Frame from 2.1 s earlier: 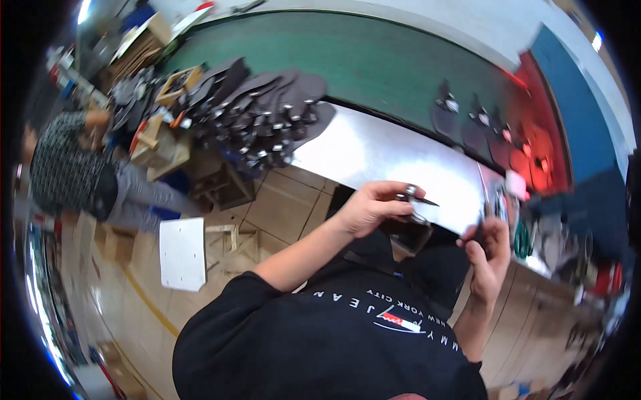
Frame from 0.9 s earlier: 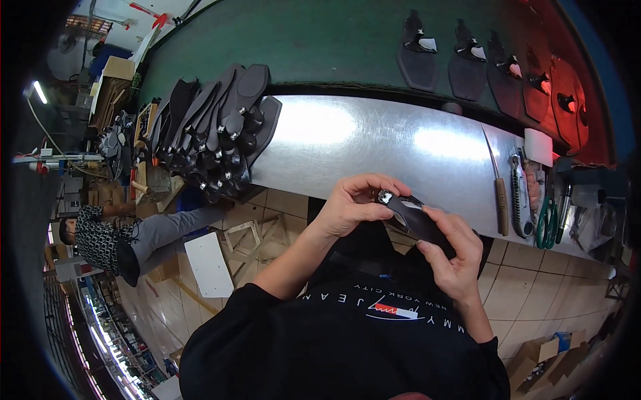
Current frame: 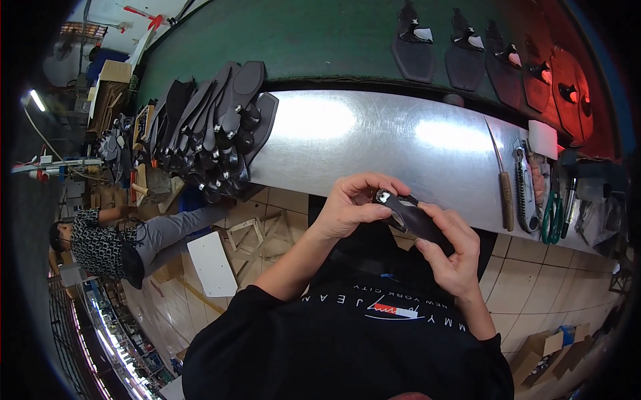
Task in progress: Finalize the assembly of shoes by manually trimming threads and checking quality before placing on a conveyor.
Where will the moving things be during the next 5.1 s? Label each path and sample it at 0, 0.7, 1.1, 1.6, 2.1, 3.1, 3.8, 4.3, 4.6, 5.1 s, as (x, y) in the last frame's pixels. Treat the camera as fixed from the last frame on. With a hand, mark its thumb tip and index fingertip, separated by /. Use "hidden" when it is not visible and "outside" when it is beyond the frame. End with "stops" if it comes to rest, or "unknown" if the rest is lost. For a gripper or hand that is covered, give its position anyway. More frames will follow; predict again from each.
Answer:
left hand: (387, 213)/(392, 192) (378, 211)/(383, 189) (382, 216)/(388, 193) (382, 219)/(390, 197) (383, 224)/(395, 208) (386, 223)/(404, 210) (382, 207)/(405, 200) (385, 190)/(406, 200) (386, 193)/(405, 194) (395, 202)/(410, 195)
right hand: (422, 243)/(427, 207) (427, 241)/(431, 205) (421, 243)/(424, 209) (421, 243)/(422, 210) (420, 245)/(423, 212) (415, 245)/(417, 216) (409, 242)/(407, 231) (405, 254)/(408, 232) (403, 248)/(411, 232) (402, 245)/(410, 234)

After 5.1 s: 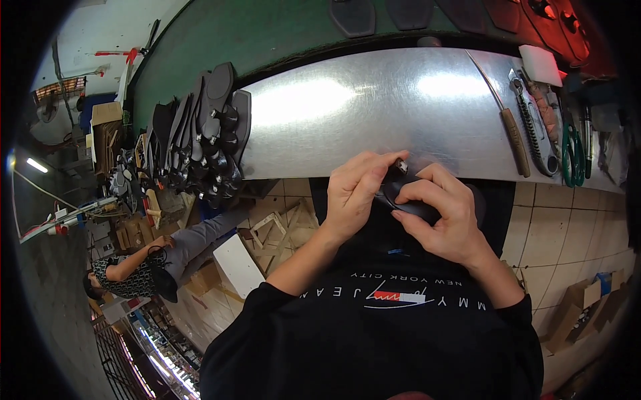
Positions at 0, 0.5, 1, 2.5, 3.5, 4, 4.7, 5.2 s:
black heeled shoe sole: (411, 194) (405, 186) (406, 198) (403, 199) (377, 109) (351, 87) (422, 82) (405, 102)
wooden-handled awl: (508, 120) (508, 120) (508, 120) (508, 120) (504, 96) (490, 115) (410, 170) (382, 181)
left hand: (383, 167)/(400, 157) (363, 150)/(394, 145) (373, 159)/(398, 174) (406, 212)/(411, 204) (336, 127)/(346, 122) (318, 121)/(327, 122) (374, 114)/(393, 131) (316, 123)/(364, 129)
right hand: (403, 214)/(407, 200) (403, 214)/(400, 194) (409, 204)/(419, 196) (429, 203)/(433, 200) (517, 89)/(521, 70) (496, 107)/(492, 94) (422, 166)/(422, 125) (397, 187)/(396, 139)

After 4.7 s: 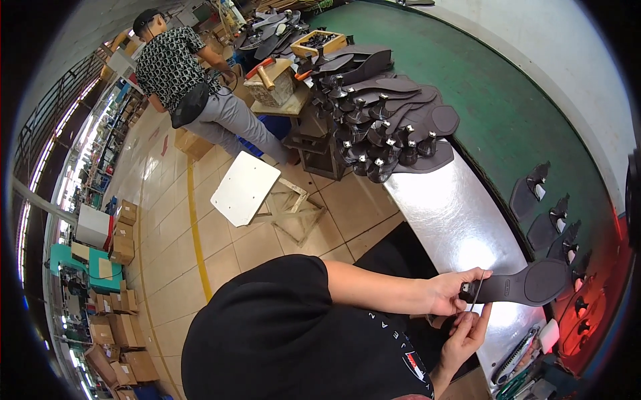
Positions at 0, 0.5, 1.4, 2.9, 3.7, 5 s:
black heeled shoe sole: (519, 287) (500, 286) (483, 309) (458, 240) (469, 236) (459, 221)
wooden-handled awl: (470, 312) (457, 301) (466, 301) (464, 310) (468, 310) (484, 317)
left hand: (486, 269)/(480, 285) (474, 240)/(478, 269) (453, 227)/(466, 277) (466, 234)/(464, 268) (472, 231)/(481, 265) (462, 303)/(482, 270)
right hand: (469, 315)/(490, 299) (456, 312)/(474, 289) (457, 311)/(464, 302) (450, 319)/(478, 296) (451, 315)/(479, 288) (469, 317)/(474, 296)

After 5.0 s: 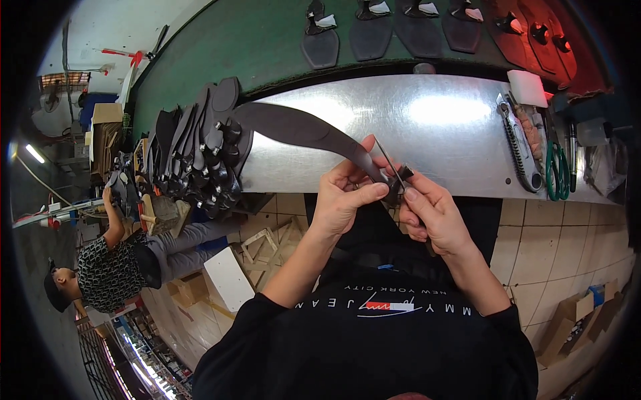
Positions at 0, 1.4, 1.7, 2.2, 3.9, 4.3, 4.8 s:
black heeled shoe sole: (316, 133) (216, 114) stops
black heeled shoe sole: (320, 38) (304, 45) (316, 39) (364, 132) (406, 196) (406, 204) (402, 209)
wooden-handled awl: (403, 185) (497, 115) (488, 120) (498, 143) stops
left hand: (383, 190)/(369, 140) (303, 34)/(284, 27) (321, 35)/(309, 33) (351, 112)/(346, 94) (368, 193)/(371, 169) (369, 204)/(376, 178) (366, 209)/(377, 186)
right hand: (407, 191)/(390, 169) (502, 125)/(501, 97) (496, 135)/(494, 115) (468, 170)/(465, 143) unknown

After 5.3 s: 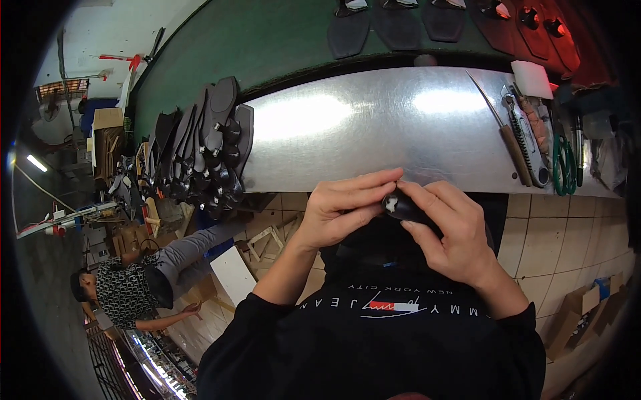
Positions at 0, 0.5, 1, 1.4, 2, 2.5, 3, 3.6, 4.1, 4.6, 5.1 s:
black heeled shoe sole: (411, 208) (407, 200) (405, 204) (403, 203) (403, 208) (398, 219) (397, 218) (389, 156) (382, 119) (419, 124) (420, 142)
wooden-handled awl: (508, 137) (508, 137) (508, 137) (508, 137) (508, 137) (508, 137) (508, 137) (495, 116) (455, 181) (397, 195) (390, 204)
left hand: (376, 211)/(394, 190) (375, 198)/(394, 170) (380, 198)/(392, 172) (378, 198)/(391, 174) (371, 177)/(388, 170) (376, 190)/(391, 196) (384, 206)/(390, 202) (302, 166)/(311, 144) (335, 159)/(353, 154) (357, 157)/(375, 163) (314, 152)/(368, 161)
right hand: (415, 221)/(411, 185) (413, 214)/(410, 201) (405, 227)/(403, 210) (403, 222)/(404, 211) (403, 214)/(407, 198) (400, 215)/(409, 213) (400, 217)/(410, 209) (479, 127)/(485, 108) (458, 180)/(440, 150) (402, 202)/(393, 172) (392, 210)/(391, 171)

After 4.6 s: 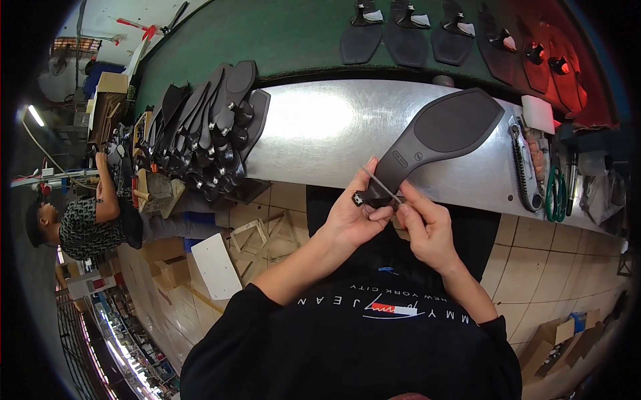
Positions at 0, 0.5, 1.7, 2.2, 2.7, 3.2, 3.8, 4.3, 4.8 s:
black heeled shoe sole: (431, 138) (433, 153) (398, 93) (391, 98) (409, 98) (386, 120) (344, 115) (216, 79) (179, 129)
wooden-handled awl: (399, 202) (390, 210) (402, 195) (393, 195) (394, 203) (420, 201) (416, 188) (462, 169) (481, 134)
left hand: (367, 160)/(383, 168) (330, 147)/(378, 165) (333, 137)/(373, 146) (359, 145)/(378, 156) (360, 132)/(383, 145) (385, 164)/(395, 138) (399, 188)/(390, 137) (199, 122)/(206, 104) (217, 98)/(208, 86)
right hand: (404, 209)/(400, 179) (394, 215)/(397, 178) (407, 204)/(406, 199) (395, 201)/(400, 203) (399, 211)/(393, 186) (423, 196)/(409, 164) (418, 185)/(402, 168) (467, 160)/(446, 142) (479, 138)/(467, 121)

